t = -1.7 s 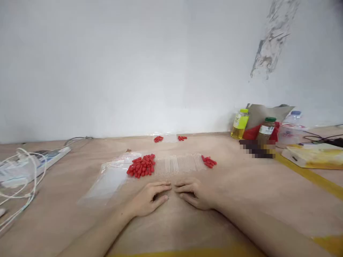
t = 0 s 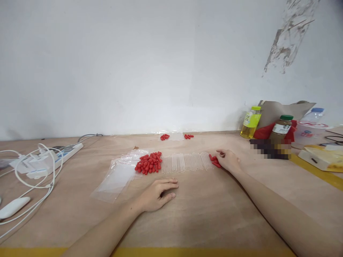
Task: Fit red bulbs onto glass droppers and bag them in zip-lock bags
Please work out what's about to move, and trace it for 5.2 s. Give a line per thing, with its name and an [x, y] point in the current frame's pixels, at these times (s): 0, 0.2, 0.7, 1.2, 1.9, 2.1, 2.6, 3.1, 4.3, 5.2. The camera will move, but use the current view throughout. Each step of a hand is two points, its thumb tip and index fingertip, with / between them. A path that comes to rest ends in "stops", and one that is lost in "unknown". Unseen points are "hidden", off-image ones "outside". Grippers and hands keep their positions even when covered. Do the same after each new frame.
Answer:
red rubber bulb: hidden hidden hidden [217, 155] [192, 162] [188, 167] [187, 171] [188, 171] [192, 169] [200, 146]
clear glass dropper tube: hidden hidden hidden hidden [175, 169] [177, 169] [179, 170] [181, 172] [182, 172] [195, 163]
left hand: [175, 195]/[182, 188] [172, 176]/[174, 178] [173, 160]/[170, 162] [173, 156]/[171, 159] [171, 171]/[175, 169] [172, 171]/[176, 170] [172, 174]/[179, 170] [171, 174]/[181, 171] [177, 174]/[178, 173] [180, 176]/[181, 168]
right hand: [218, 154]/[216, 152] [215, 152]/[214, 154] [214, 154]/[213, 152] [214, 154]/[215, 157] [194, 162]/[190, 161] [189, 169]/[184, 169] [186, 173]/[183, 173] [187, 173]/[184, 173] [190, 172]/[189, 172] [198, 149]/[197, 145]

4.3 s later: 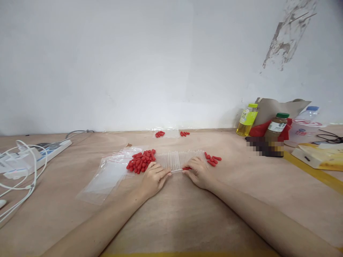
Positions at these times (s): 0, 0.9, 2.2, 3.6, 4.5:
red rubber bulb: [186, 168] [196, 144] [201, 150] stops
red rubber bulb: hidden hidden [217, 158] [183, 170] [182, 173]
clear glass dropper tube: [176, 171] [189, 161] [204, 161] stops
left hand: [171, 173]/[172, 172] [174, 175]/[175, 166] [172, 157]/[166, 158] [170, 173]/[172, 170] [171, 176]/[175, 173]
right hand: [185, 171]/[183, 171] [193, 147]/[192, 143] [212, 158]/[218, 161] [183, 172]/[180, 171] [182, 174]/[178, 174]

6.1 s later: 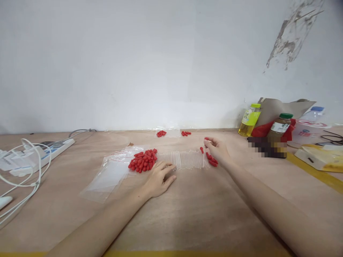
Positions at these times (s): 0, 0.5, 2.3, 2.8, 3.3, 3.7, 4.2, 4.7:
red rubber bulb: [207, 140] [205, 147] [207, 150] stops
red rubber bulb: hidden hidden [215, 150] [184, 166] [185, 169] [184, 170] [183, 173] [185, 165]
left hand: [174, 176]/[178, 167] [174, 177]/[178, 171] [175, 153]/[172, 156] [171, 170]/[174, 168] [171, 172]/[175, 170] [172, 173]/[177, 170] [172, 173]/[179, 172] [176, 173]/[180, 168]
right hand: [204, 141]/[203, 140] [202, 147]/[202, 147] [214, 149]/[215, 155] [184, 167]/[181, 165] [184, 171]/[181, 171] [184, 172]/[179, 171] [182, 176]/[179, 174] [181, 168]/[178, 165]

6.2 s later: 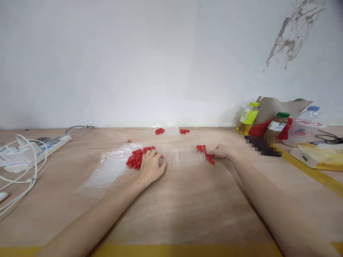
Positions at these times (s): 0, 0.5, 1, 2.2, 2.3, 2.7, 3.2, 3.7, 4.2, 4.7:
red rubber bulb: [209, 155] [210, 154] hidden [187, 155] [183, 162] [182, 166] [183, 164] [181, 169] [182, 171] [184, 164]
clear glass dropper tube: hidden hidden hidden [171, 163] [171, 164] [173, 166] [173, 164] [174, 169] [174, 171] [176, 166]
left hand: [166, 161]/[164, 160] [178, 153]/[171, 153] [176, 153]/[172, 155] [167, 165]/[170, 164] [168, 167]/[171, 165] [167, 168]/[173, 166] [167, 168]/[172, 165] [167, 170]/[174, 169] [169, 173]/[178, 172] [174, 171]/[179, 166]

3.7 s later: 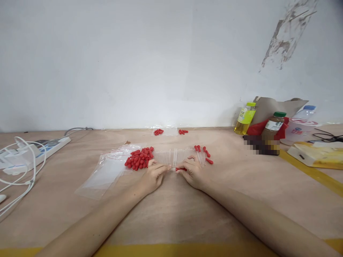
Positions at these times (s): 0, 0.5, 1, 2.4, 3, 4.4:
red rubber bulb: [178, 169] [180, 171] [181, 164] [204, 149] stops
red rubber bulb: [208, 154] [208, 154] [208, 154] [209, 155] [206, 144] [182, 164]
clear glass dropper tube: [173, 169] [172, 171] [174, 166] [204, 159] [204, 159] hidden
left hand: [165, 170]/[173, 169] [167, 173]/[176, 172] [172, 171]/[177, 166] [166, 163]/[165, 161] [178, 154]/[170, 152] [163, 166]/[169, 165]
right hand: [178, 170]/[177, 171] [177, 172]/[176, 171] [177, 167]/[176, 165] [208, 154]/[212, 156] [207, 144]/[208, 146] [181, 166]/[178, 164]

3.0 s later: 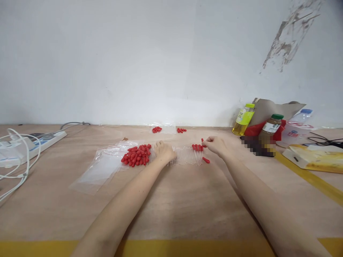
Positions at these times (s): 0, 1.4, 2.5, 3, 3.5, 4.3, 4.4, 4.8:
red rubber bulb: [203, 143] [178, 162] [178, 169] [175, 168] [198, 133] [199, 146] stops
clear glass dropper tube: hidden [168, 162] [169, 168] [169, 168] [191, 150] [201, 157] stops
left hand: [175, 152]/[168, 150] [160, 164]/[166, 163] [159, 169]/[168, 169] [161, 169]/[166, 172] [164, 167]/[167, 157] [166, 167]/[167, 164] stops
right hand: [204, 144]/[205, 146] [177, 164]/[174, 163] [175, 171]/[173, 171] [172, 170]/[172, 171] [194, 137]/[194, 133] [205, 155]/[210, 158] [204, 158]/[211, 161] [209, 158]/[216, 161]

